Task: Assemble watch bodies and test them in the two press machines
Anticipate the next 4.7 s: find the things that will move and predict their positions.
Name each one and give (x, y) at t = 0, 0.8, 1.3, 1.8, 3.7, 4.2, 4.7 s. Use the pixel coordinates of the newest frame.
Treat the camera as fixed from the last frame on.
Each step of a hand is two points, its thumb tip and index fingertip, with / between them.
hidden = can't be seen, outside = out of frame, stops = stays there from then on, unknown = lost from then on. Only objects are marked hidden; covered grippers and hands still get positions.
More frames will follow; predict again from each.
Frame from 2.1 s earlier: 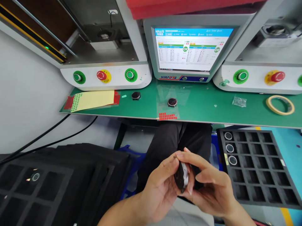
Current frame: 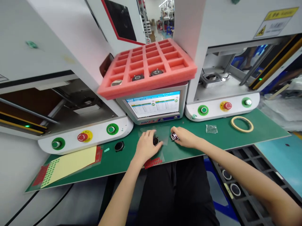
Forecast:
round black smartwatch body with silver rim: (155, 140) (163, 138) (163, 138) (163, 138) hidden (87, 100) hidden
round black smartwatch body with silver rim: (88, 102) hidden hidden (92, 130) (155, 151) stops
round black smartwatch body with silver rim: (211, 77) hidden hidden (228, 96) (173, 135) stops
left hand: (161, 140)/(156, 132) (77, 95)/(89, 106) unknown
right hand: (174, 139)/(172, 134) (220, 75)/(217, 82) (211, 73)/(211, 73) (225, 102)/(226, 88) (172, 137)/(171, 133) stops

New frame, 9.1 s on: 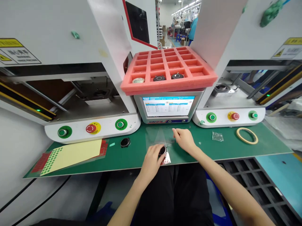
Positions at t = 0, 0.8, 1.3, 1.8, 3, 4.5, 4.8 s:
round black smartwatch body with silver rim: (162, 151) (175, 218) outside outside (159, 181) (259, 225) (247, 217)
left hand: (165, 153)/(166, 146) (173, 225)/(183, 213) outside outside/(191, 223) (159, 188)/(162, 178) (197, 192)/(192, 190) (195, 195)/(189, 191)
right hand: (171, 131)/(173, 136) (187, 220)/outside outside outside outside (260, 224)/(261, 223) (239, 214)/(241, 210)

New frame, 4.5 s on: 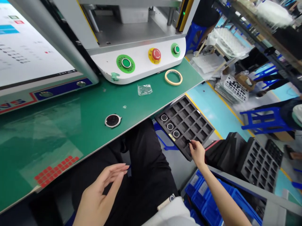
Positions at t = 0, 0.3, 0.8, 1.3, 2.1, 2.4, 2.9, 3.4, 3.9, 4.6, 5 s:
round black smartwatch body with silver rim: (189, 142) (183, 142) stops
round black smartwatch body with silver rim: (112, 121) (112, 121) (112, 121) (109, 128) outside outside outside outside outside outside (76, 220)
left hand: (123, 171)/(124, 167) (122, 175)/(122, 170) (117, 179)/(121, 173) (109, 194)/(117, 187) unknown
right hand: (189, 141)/(190, 139) (179, 143)/(180, 140) (149, 126)/(149, 123) (100, 133)/(106, 120) unknown

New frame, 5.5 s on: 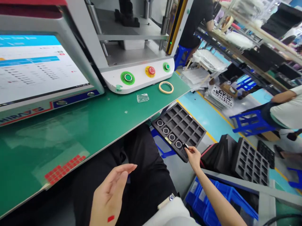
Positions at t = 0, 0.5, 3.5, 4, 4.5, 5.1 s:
round black smartwatch body with silver rim: (186, 146) (184, 152) hidden hidden hidden (179, 168)
left hand: (127, 168)/(132, 168) (115, 170)/(122, 169) unknown
right hand: (184, 145)/(184, 145) (184, 152)/(185, 151) unknown

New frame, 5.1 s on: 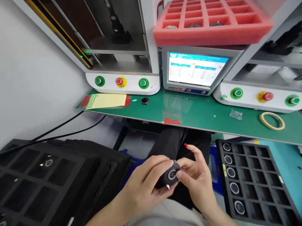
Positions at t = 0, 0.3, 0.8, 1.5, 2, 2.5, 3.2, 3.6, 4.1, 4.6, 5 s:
round black smartwatch body with silver rim: (170, 174) (172, 172) (177, 168) (179, 169) (171, 155) (169, 151) (166, 155) (169, 158) (183, 161) (190, 158) (184, 158)
left hand: (171, 176)/(173, 166) (178, 191)/(173, 156) (181, 176)/(181, 152) (179, 174)/(180, 152) (172, 163)/(176, 143) (169, 145)/(171, 151) (169, 142)/(169, 156) (171, 149)/(174, 159) (183, 167)/(191, 155) (187, 162)/(195, 156) (186, 153)/(191, 159)
right hand: (175, 172)/(184, 148) (178, 167)/(177, 148) (182, 172)/(183, 175) (179, 171)/(183, 174) (193, 155)/(191, 153) (193, 152)/(194, 156) (189, 156)/(190, 162) (186, 159)/(187, 159) (185, 160)/(180, 153) (191, 154)/(186, 150) (191, 155)/(188, 149)

